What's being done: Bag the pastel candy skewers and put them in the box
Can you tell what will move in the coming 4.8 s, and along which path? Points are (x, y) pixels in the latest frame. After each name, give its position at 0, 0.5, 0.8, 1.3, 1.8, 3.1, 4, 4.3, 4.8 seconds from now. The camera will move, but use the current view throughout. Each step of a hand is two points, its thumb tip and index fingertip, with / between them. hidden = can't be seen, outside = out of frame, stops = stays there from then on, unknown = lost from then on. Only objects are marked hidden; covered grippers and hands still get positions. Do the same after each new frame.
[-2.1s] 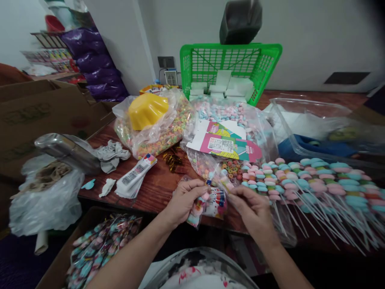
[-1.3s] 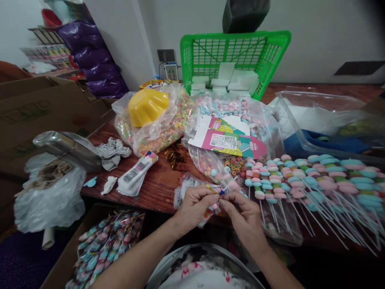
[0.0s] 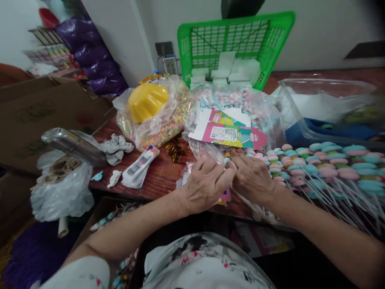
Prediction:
bagged pastel candy skewer: hidden (215, 202) (208, 185) (179, 205) hidden hidden hidden hidden hidden
pink and white candy skewer: hidden hidden hidden hidden hidden (260, 176) (234, 190) (231, 193) (228, 189)
gold twist tie: hidden (222, 173) (215, 176) hidden hidden hidden hidden hidden hidden
left hand: (223, 185)/(232, 179) (204, 159)/(199, 160) (214, 188)/(215, 169) (178, 202)/(183, 204) (140, 225)/(144, 217) (205, 185)/(206, 190) (204, 185)/(203, 187) (206, 189)/(208, 191) (219, 202)/(220, 181)
right hand: (233, 170)/(230, 175) (224, 179)/(225, 188) (221, 179)/(216, 185) (181, 215)/(183, 214) (230, 195)/(224, 197) (283, 205)/(279, 202) (268, 202)/(263, 202) (267, 202)/(259, 201) (265, 198)/(251, 194)

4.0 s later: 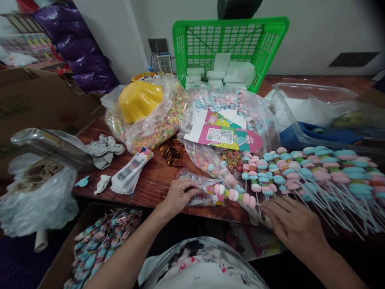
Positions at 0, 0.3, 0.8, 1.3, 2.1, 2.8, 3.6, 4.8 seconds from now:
pink and white candy skewer: (232, 195) (230, 199) (227, 196) (232, 200) (230, 210) (218, 220) (206, 206) (205, 224)
clear printed candy bag: (203, 196) (205, 197) (212, 199) (224, 204) (219, 213) (219, 224) (206, 207) (206, 230)
left hand: (201, 190)/(200, 193) (204, 195)/(206, 197) (217, 209)/(218, 186) (236, 224)/(229, 209) (226, 236)/(233, 204) (215, 234)/(238, 200) (207, 213)/(205, 215) (220, 264)/(209, 235)
right hand: (267, 209)/(262, 208) (267, 208)/(258, 207) (266, 206)/(252, 201) (272, 201)/(260, 204) (272, 215)/(258, 215) (258, 222)/(247, 225) (242, 204)/(238, 211) (226, 228)/(220, 231)

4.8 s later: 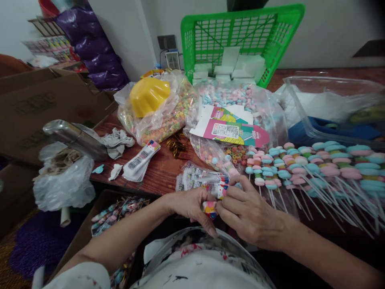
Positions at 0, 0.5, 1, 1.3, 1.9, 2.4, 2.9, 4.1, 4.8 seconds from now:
pink and white candy skewer: (206, 208) (203, 193) (204, 203) (201, 202) (212, 193) (213, 203) (194, 221) (157, 205) (168, 198)
clear printed candy bag: (206, 209) (201, 193) (204, 203) (201, 202) (211, 195) (213, 205) (192, 222) (156, 207) (168, 200)
left hand: (218, 242)/(209, 218) (202, 196)/(200, 196) (219, 216)/(213, 207) (217, 192)/(209, 198) (209, 179)/(213, 189) (217, 183)/(215, 196) (220, 210)/(210, 219) (167, 184)/(170, 195) (176, 177)/(179, 183)
right hand: (225, 211)/(220, 215) (247, 195)/(243, 206) (227, 198)/(224, 205) (225, 187)/(223, 195) (218, 181)/(214, 184) (228, 183)/(221, 169) (223, 200)/(218, 205) (186, 157)/(186, 161) (197, 154)/(194, 152)

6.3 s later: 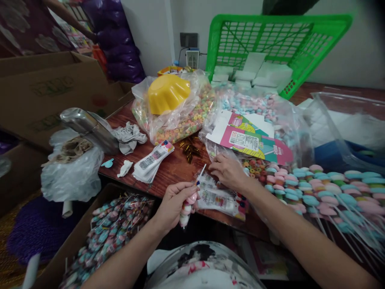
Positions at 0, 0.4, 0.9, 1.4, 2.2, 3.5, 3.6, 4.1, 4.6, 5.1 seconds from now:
pink and white candy skewer: (187, 209) (181, 210) (204, 209) (219, 210) (226, 270) (204, 215) (168, 216) hidden hidden hidden
clear printed candy bag: (186, 211) (180, 212) (204, 211) (218, 212) (224, 269) (204, 215) (168, 216) hidden hidden hidden
gold twist tie: hidden (212, 162) (219, 175) (230, 195) (262, 286) hidden hidden hidden hidden hidden
left hand: (199, 188)/(198, 194) (191, 189)/(191, 195) (216, 191)/(212, 199) (233, 198)/(227, 209) (267, 287)/(259, 285) (218, 226)/(223, 213) (175, 225)/(176, 227) (215, 218)/(222, 209) (223, 201)/(230, 195) (221, 199)/(224, 201)
right hand: (214, 170)/(211, 173) (215, 168)/(215, 171) (220, 193)/(208, 188) (237, 202)/(235, 194) (279, 288)/(257, 280) (214, 213)/(206, 222) (196, 225)/(192, 231) (281, 215)/(274, 217) (301, 217)/(296, 215) (328, 242)/(324, 241)

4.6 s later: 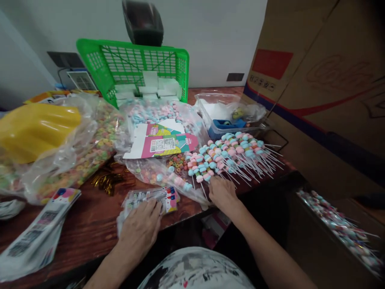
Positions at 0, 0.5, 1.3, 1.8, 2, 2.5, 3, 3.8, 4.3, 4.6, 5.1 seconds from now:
blue and pink candy skewer: hidden (203, 176) (190, 198) (183, 202) (178, 204) (165, 205) (164, 211) (139, 216) (134, 232) (124, 245) (109, 266)
clear printed candy bag: (155, 202) (149, 210) (149, 213) (145, 214) (145, 215) (147, 210) (158, 212) (130, 220) (113, 242) (100, 256) (91, 270)
left hand: (155, 215)/(161, 205) (151, 215)/(157, 214) (148, 212)/(151, 216) (148, 213)/(150, 215) (149, 214)/(151, 216) (150, 213)/(152, 198) (178, 218)/(172, 210) (143, 194)/(148, 195) (131, 211)/(140, 218) (136, 217)/(139, 231) (135, 224)/(132, 240)
right hand: (211, 184)/(210, 184) (218, 191)/(218, 192) (211, 201)/(210, 202) (206, 198)/(203, 202) (202, 196)/(196, 199) (189, 195)/(184, 199) (184, 203)/(179, 211) (151, 196)/(149, 187) (136, 204)/(129, 208) (132, 209)/(139, 212) (141, 217)/(129, 221)

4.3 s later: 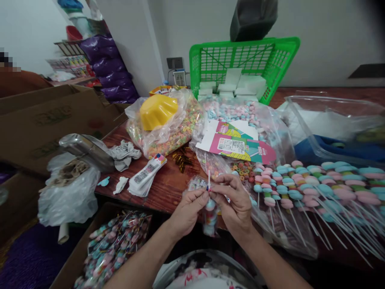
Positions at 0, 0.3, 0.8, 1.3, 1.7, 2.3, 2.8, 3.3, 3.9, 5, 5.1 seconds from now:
blue and pink candy skewer: (210, 214) (200, 218) (186, 224) (174, 215) (167, 208) (156, 200) (162, 198) (189, 200) (188, 194) (191, 212) (194, 223)
clear printed candy bag: (210, 217) (199, 221) (185, 226) (173, 217) (166, 210) (155, 202) (161, 201) (188, 202) (188, 196) (190, 213) (192, 224)
gold twist tie: hidden hidden hidden hidden hidden hidden (194, 157) (190, 178) (188, 176) (203, 192) (208, 206)
left hand: (210, 195)/(212, 204) (214, 203)/(210, 214) (206, 206)/(199, 216) (193, 222)/(190, 229) (168, 192)/(170, 203) (164, 184)/(166, 188) (170, 181)/(173, 186) (195, 185)/(198, 189) (194, 178)/(193, 187) (209, 200)/(206, 208) (213, 213)/(209, 220)
right hand: (215, 191)/(210, 191) (210, 194)/(212, 199) (212, 203)/(203, 200) (198, 212)/(199, 221) (191, 173)/(192, 177) (194, 173)/(195, 175) (196, 158)/(195, 160) (201, 182)/(191, 179) (207, 184)/(204, 180) (207, 205)/(210, 203) (212, 211)/(212, 216)

